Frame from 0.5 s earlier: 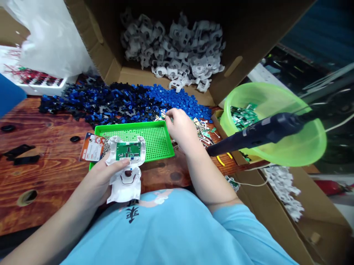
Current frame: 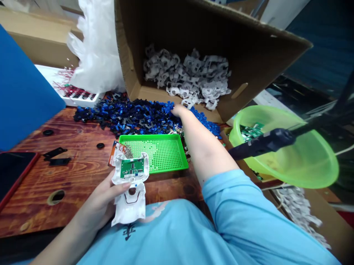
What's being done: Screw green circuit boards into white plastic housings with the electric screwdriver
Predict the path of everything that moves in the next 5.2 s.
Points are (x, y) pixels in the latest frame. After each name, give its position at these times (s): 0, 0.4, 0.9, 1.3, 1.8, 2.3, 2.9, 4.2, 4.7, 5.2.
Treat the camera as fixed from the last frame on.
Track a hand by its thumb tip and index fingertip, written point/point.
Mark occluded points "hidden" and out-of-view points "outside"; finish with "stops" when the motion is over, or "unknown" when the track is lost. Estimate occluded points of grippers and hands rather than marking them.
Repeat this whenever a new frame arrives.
white plastic housing with green board: (131, 184) (134, 180) (136, 180) (139, 176) (149, 177) (152, 176) (147, 171) (163, 160) (160, 156) (160, 156)
small blue plastic button: hidden hidden (162, 113) (155, 159) (152, 186) (155, 185) (147, 179) (160, 167) hidden hidden
small green circuit board with cable: hidden hidden hidden hidden hidden hidden hidden (195, 168) (182, 172) (179, 170)
left hand: (135, 181)/(134, 169) (133, 185)/(136, 166) (139, 186)/(136, 161) (148, 188)/(133, 157) (161, 194)/(141, 157) (159, 188)/(150, 163) (157, 178)/(144, 159) (155, 178)/(158, 160) (172, 176)/(179, 172) (167, 172)/(175, 169)

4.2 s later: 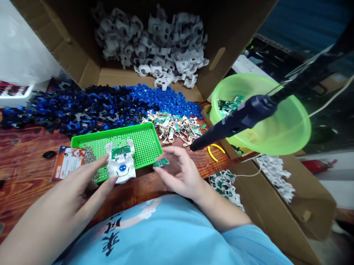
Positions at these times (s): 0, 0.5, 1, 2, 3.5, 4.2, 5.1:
white plastic housing with green board: (122, 160) (115, 157) stops
small green circuit board with cable: (161, 163) (142, 173) (133, 173) (129, 173) (154, 147) (135, 175) (133, 179)
left hand: (114, 184)/(118, 161) (132, 179)/(144, 171) (120, 178)/(129, 172) (119, 176)/(124, 176) (101, 164)/(108, 157) (136, 188)/(141, 185) (136, 186)/(140, 184)
right hand: (157, 170)/(161, 150) (144, 177)/(135, 146) (142, 176)/(135, 152) (142, 176)/(130, 173) (157, 155)/(158, 146) (145, 180)/(139, 173) (140, 184)/(136, 176)

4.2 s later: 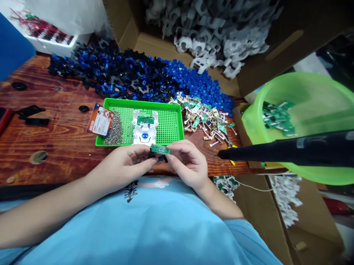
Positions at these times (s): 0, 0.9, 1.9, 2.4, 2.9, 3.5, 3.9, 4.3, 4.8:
left hand: (159, 161)/(163, 160) (160, 159)/(162, 159) (160, 155)/(159, 159) (162, 152)/(158, 157) (161, 153)/(166, 147) (161, 154)/(165, 148) (159, 153)/(161, 147) (159, 153)/(162, 145) (160, 150)/(162, 146)
right hand: (169, 157)/(167, 148) (164, 159)/(162, 150) (164, 165)/(159, 153) (160, 158)/(159, 147) (164, 158)/(160, 149) (165, 155)/(159, 147) (165, 158)/(159, 148) stops

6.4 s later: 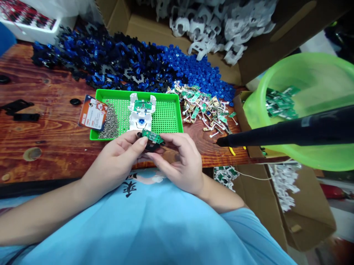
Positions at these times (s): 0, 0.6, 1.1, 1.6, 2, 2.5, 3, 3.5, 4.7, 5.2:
small green circuit board with cable: (153, 137) (151, 134) (147, 133) (144, 159) (145, 170) (142, 174) (143, 155) (144, 138) (144, 108) (141, 116)
black plastic bracket: (150, 144) (150, 142) (143, 138) (135, 157) (135, 170) (132, 176) (134, 156) (144, 144) (147, 111) (141, 121)
left hand: (149, 138)/(156, 133) (150, 137)/(157, 126) (153, 137)/(156, 126) (138, 162)/(152, 146) (137, 169)/(158, 156) (133, 175)/(156, 160) (142, 161)/(151, 148) (153, 143)/(157, 139) (135, 121)/(132, 126) (135, 115)/(131, 116)
right hand: (151, 157)/(160, 137) (154, 153)/(158, 133) (152, 154)/(153, 135) (160, 164)/(153, 160) (165, 171)/(155, 169) (162, 172)/(154, 169) (154, 165)/(151, 152) (147, 158)/(152, 138) (144, 116)/(144, 104) (142, 127)/(140, 112)

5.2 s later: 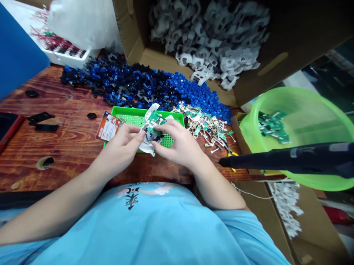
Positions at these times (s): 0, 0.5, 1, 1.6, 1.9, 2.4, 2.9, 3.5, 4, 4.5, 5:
white plastic housing with green board: (152, 130) (155, 141) (148, 142) (146, 141) (147, 142) (146, 144) (127, 139) (123, 142) (125, 140) stops
small green circuit board with cable: (153, 132) (151, 144) (144, 153) (141, 154) (146, 156) (144, 156) (128, 150) stops
black plastic bracket: (153, 137) (151, 150) (144, 157) (141, 159) (147, 160) (147, 161) (133, 154) stops
dark blue electric screwdriver: (296, 159) (296, 159) (296, 159) (296, 159) (296, 159) (296, 159) (274, 136) (211, 94) (170, 83) (173, 82) hidden
left hand: (149, 132)/(144, 131) (151, 153)/(154, 143) (151, 162)/(156, 143) (152, 154)/(155, 144) (151, 157)/(153, 143) (154, 157)/(155, 144) (142, 150)/(140, 143) (139, 150)/(138, 146) (138, 147)/(139, 142) stops
right hand: (154, 142)/(153, 129) (152, 156)/(150, 141) (149, 167)/(144, 152) (154, 167)/(148, 151) (154, 158)/(161, 141) (149, 158)/(152, 152) (261, 137)/(278, 123) (210, 94)/(196, 96) (163, 90)/(161, 92) (178, 82)/(169, 89) (190, 35)/(155, 76)

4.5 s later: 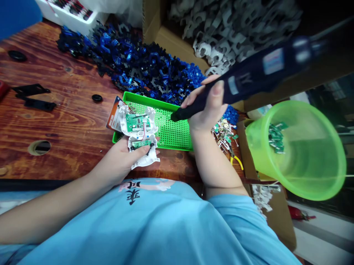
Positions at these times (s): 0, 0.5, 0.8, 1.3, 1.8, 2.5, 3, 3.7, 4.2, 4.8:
black plastic bracket: (148, 148) (148, 150) (148, 150) (147, 152) (143, 149) (141, 145) stops
dark blue electric screwdriver: (243, 79) hidden hidden hidden hidden (228, 81) hidden (227, 81) (222, 83) hidden

